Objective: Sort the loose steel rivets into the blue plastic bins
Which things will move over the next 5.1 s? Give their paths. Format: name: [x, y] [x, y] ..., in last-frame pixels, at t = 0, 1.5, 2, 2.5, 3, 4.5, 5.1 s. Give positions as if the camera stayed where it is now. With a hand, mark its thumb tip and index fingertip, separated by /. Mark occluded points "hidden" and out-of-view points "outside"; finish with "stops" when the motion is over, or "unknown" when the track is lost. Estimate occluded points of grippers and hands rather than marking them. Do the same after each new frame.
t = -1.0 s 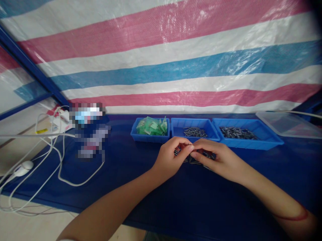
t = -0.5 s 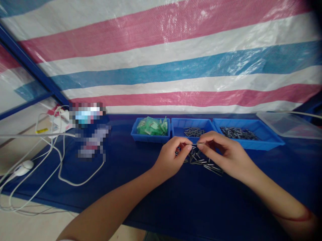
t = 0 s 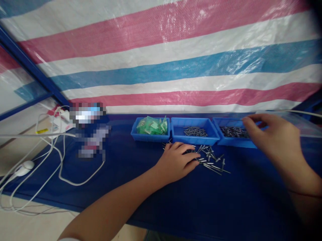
steel rivets: hidden [190, 144] [193, 143] [237, 118] hidden hidden hidden
left hand: [199, 163]/[201, 157] [187, 143]/[188, 141] [190, 146]/[190, 146] [194, 157]/[195, 153] [196, 162]/[192, 160] [192, 146]/[192, 146] [191, 145]/[190, 143]
right hand: [245, 120]/[244, 122] [193, 149]/[188, 150] [198, 145]/[197, 146] [243, 118]/[241, 121] [212, 135]/[209, 134] [197, 150]/[192, 151] [200, 146]/[196, 144]

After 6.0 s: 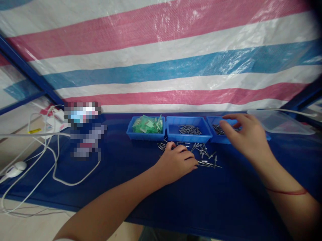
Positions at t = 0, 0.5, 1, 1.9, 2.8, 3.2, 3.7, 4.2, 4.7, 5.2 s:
steel rivets: hidden hidden hidden hidden hidden hidden [183, 145] [185, 142] [185, 140] [219, 119]
left hand: [197, 167]/[196, 166] [183, 145]/[184, 146] [181, 142]/[182, 140] [186, 145]/[184, 145] [188, 158]/[189, 155] [186, 150]/[187, 150] [182, 143]/[185, 144] [183, 144]/[185, 144] [180, 141]/[182, 139] [192, 156]/[193, 147]
right hand: [222, 122]/[221, 119] [191, 143]/[190, 146] [185, 146]/[182, 146] [189, 143]/[187, 142] [229, 122]/[227, 123] [200, 142]/[196, 144] [185, 150]/[183, 151] [185, 147]/[183, 149] [188, 143]/[187, 142] [225, 121]/[224, 123]

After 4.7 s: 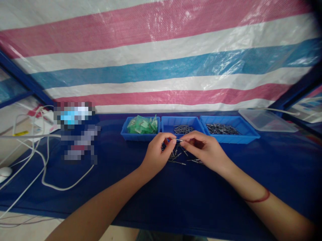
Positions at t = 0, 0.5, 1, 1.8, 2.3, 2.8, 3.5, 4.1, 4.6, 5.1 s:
steel rivets: [179, 141] [212, 119] [231, 113] hidden hidden hidden hidden hidden hidden hidden
steel rivets: hidden hidden hidden [180, 139] [179, 140] [198, 122] hidden hidden hidden hidden
left hand: [174, 141]/[176, 139] [186, 156]/[187, 147] [187, 161]/[185, 160] [176, 141]/[178, 140] [179, 144]/[178, 142] [180, 148]/[180, 143] [176, 154]/[174, 154] [180, 152]/[175, 147] [178, 143]/[176, 145] [178, 144]/[177, 145]
right hand: [182, 144]/[181, 143] [217, 121]/[216, 123] [238, 115]/[235, 118] [185, 140]/[184, 141] [185, 143]/[183, 143] [204, 128]/[202, 131] [198, 134]/[196, 137] [184, 146]/[183, 147] [182, 145]/[180, 146] [186, 143]/[185, 143]

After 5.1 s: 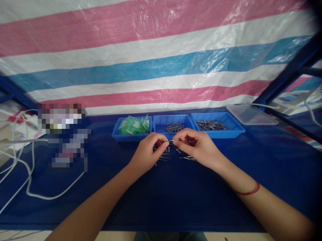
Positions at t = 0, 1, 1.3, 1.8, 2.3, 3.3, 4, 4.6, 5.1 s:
steel rivets: hidden hidden hidden [172, 146] [171, 146] [202, 117] hidden hidden hidden
single steel rivet: hidden hidden hidden [195, 173] [195, 173] [195, 173] [195, 173] [187, 163] hidden
left hand: [167, 144]/[167, 145] [180, 160]/[179, 157] [181, 159]/[177, 159] [170, 149]/[169, 151] [169, 146]/[169, 148] [171, 153]/[170, 152] [161, 161]/[160, 153] [153, 163]/[154, 156] [164, 150]/[167, 149]
right hand: [174, 142]/[175, 142] [202, 121]/[200, 117] [188, 135]/[184, 135] [176, 154]/[175, 157] [174, 152]/[171, 152] [210, 116]/[210, 119] [212, 135]/[212, 141] [191, 161]/[191, 162] [178, 150]/[175, 152]

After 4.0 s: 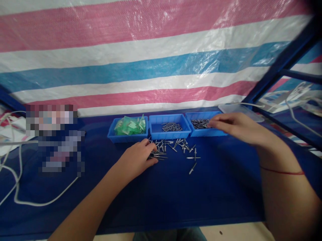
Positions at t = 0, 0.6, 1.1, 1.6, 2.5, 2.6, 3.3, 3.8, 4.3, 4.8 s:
single steel rivet: [192, 169] [183, 161] hidden hidden hidden hidden hidden hidden hidden hidden
steel rivets: hidden hidden hidden [172, 149] [171, 141] [170, 140] [179, 123] [220, 110] hidden hidden
left hand: [157, 160]/[156, 153] [150, 163]/[150, 156] [160, 150]/[163, 149] [171, 147]/[169, 158] [170, 145]/[169, 144] [170, 144]/[168, 143] [170, 148]/[168, 141] [172, 162]/[172, 157] [170, 156]/[168, 156] [171, 157]/[169, 155]
right hand: [205, 133]/[205, 139] [187, 159]/[187, 160] [173, 149]/[171, 151] [171, 152]/[172, 150] [175, 143]/[174, 142] [175, 143]/[173, 142] [188, 127]/[185, 128] [225, 112]/[225, 115] [186, 146]/[184, 147] [177, 153]/[174, 155]

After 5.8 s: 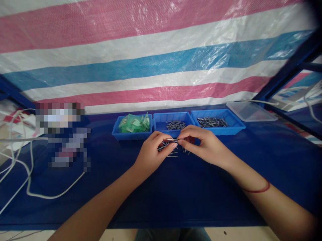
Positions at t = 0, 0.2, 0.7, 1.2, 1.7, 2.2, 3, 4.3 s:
steel rivets: [173, 140] [196, 117] hidden hidden hidden hidden hidden hidden
left hand: [175, 146]/[173, 141] [176, 153]/[175, 146] [174, 155]/[173, 154] [173, 152]/[171, 152] [174, 145]/[174, 145] [175, 146]/[174, 147] [168, 158]/[167, 152] [175, 145]/[176, 144]
right hand: [182, 141]/[180, 143] [205, 122]/[205, 125] [211, 118]/[210, 121] [179, 149]/[176, 149] [175, 143]/[174, 144] [176, 143]/[174, 144] [215, 117]/[217, 121] [179, 140]/[177, 142]

